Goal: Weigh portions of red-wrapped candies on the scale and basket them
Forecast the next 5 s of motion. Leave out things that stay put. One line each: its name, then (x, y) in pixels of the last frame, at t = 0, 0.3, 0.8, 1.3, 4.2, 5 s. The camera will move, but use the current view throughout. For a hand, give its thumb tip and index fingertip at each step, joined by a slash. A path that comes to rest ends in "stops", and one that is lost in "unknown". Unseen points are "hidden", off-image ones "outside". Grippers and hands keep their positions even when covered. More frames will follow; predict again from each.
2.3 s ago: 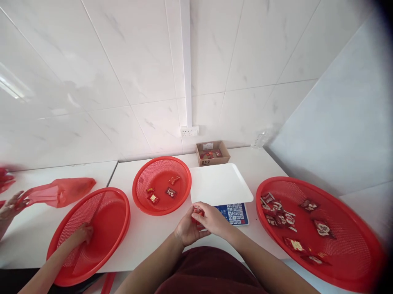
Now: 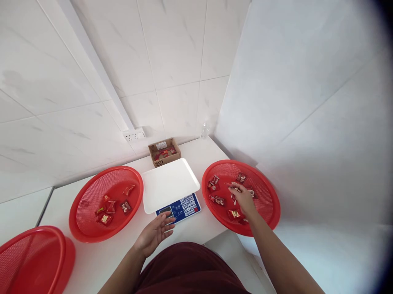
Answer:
red and white wrapped candy: (234, 194) (184, 203) (155, 214) (144, 219) (148, 246) (146, 248)
bright red wrapped candy: hidden (186, 221) (160, 236) (147, 237) (159, 184) (159, 184)
dark red wrapped candy: hidden (196, 215) (169, 223) (174, 187) (175, 178) (175, 178)
dark red wrapped candy: (219, 200) (219, 200) (219, 200) (219, 200) hidden (183, 186)
left hand: (166, 213)/(170, 213) (175, 215)/(181, 208) (156, 221)/(158, 217) (143, 222)/(145, 219) (149, 232)/(149, 230) (148, 234)/(147, 231)
right hand: (230, 187)/(230, 185) (189, 221)/(185, 216) (160, 233)/(155, 223) (176, 179)/(179, 177) unknown

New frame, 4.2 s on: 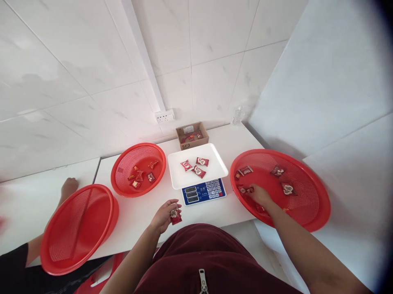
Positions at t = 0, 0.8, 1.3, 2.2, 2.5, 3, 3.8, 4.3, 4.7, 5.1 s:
red plastic basket: (139, 170) (139, 170) (139, 170) (139, 170) (139, 170) (139, 170) (139, 170) (136, 195) (118, 231) (89, 230)
red plastic basket: (80, 229) (80, 229) (80, 229) (80, 229) (80, 229) (80, 229) (72, 233) (66, 220) (101, 173) (121, 165)
red and white wrapped candy: (175, 215) (173, 216) (176, 215) (180, 213) (188, 177) stops
small red wrapped candy: hidden hidden (243, 184) (202, 173) stops
left hand: (178, 203)/(177, 201) (176, 205)/(176, 202) (180, 204)/(179, 201) (181, 208)/(178, 200) (182, 177)/(178, 173) (176, 210)/(175, 208) (130, 189)/(116, 184) (117, 195)/(110, 189) (109, 198)/(115, 185) (105, 196)/(118, 184)

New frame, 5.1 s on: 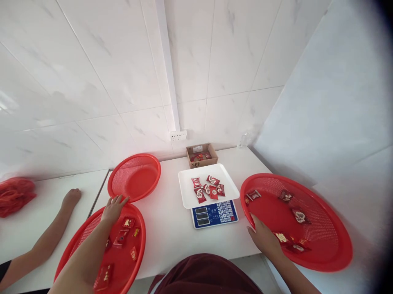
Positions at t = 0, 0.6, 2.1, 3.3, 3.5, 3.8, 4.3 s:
red plastic basket: (134, 177) (139, 177) (155, 175) (151, 176) stops
dark red wrapped candy: (207, 189) (207, 189) (207, 189) (194, 175) (158, 170) stops
dark red wrapped candy: (220, 189) (220, 189) (220, 189) (220, 189) (220, 189) (216, 191) (210, 194)
left hand: (115, 208)/(128, 197) (147, 201)/(149, 189) (178, 178)/(180, 169) (170, 195)/(167, 187) (169, 197)/(169, 190) (165, 201)/(168, 194) (165, 210)/(167, 200)
right hand: (251, 225)/(251, 214) (251, 225)/(251, 215) (237, 207)/(237, 197) (198, 184)/(198, 180) (181, 174)/(184, 167) (207, 183)/(209, 175) (206, 181)/(206, 179)

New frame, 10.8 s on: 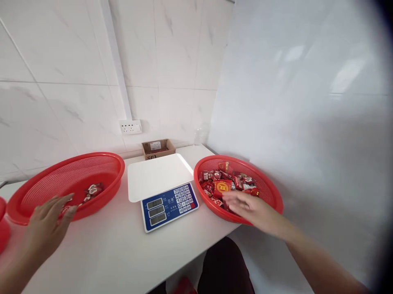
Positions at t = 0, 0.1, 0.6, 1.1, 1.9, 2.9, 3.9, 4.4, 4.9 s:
right hand: (228, 206)/(219, 198) (224, 196)/(218, 185) (222, 181)/(220, 186) (212, 196)/(206, 196) (211, 172)/(212, 178) (231, 190)/(223, 177) (196, 176)/(192, 167) (222, 198)/(214, 190) (227, 188)/(220, 185)

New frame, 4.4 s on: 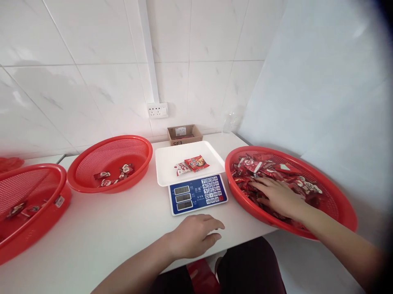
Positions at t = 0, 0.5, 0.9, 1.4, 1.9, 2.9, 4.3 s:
red candy with white emblem: hidden hidden hidden hidden (257, 172) (186, 162) (186, 162)
left hand: (220, 237)/(227, 230) (211, 232)/(217, 227) (211, 232)/(218, 227) (215, 234)/(222, 228) (215, 234)/(222, 228) (195, 236)/(202, 229) (197, 242)/(202, 236)
right hand: (259, 196)/(249, 185) (269, 185)/(258, 180) (268, 183)/(258, 177) (244, 186)/(237, 179) (255, 174)/(252, 165) (204, 156)/(202, 146) (223, 164)/(220, 149)

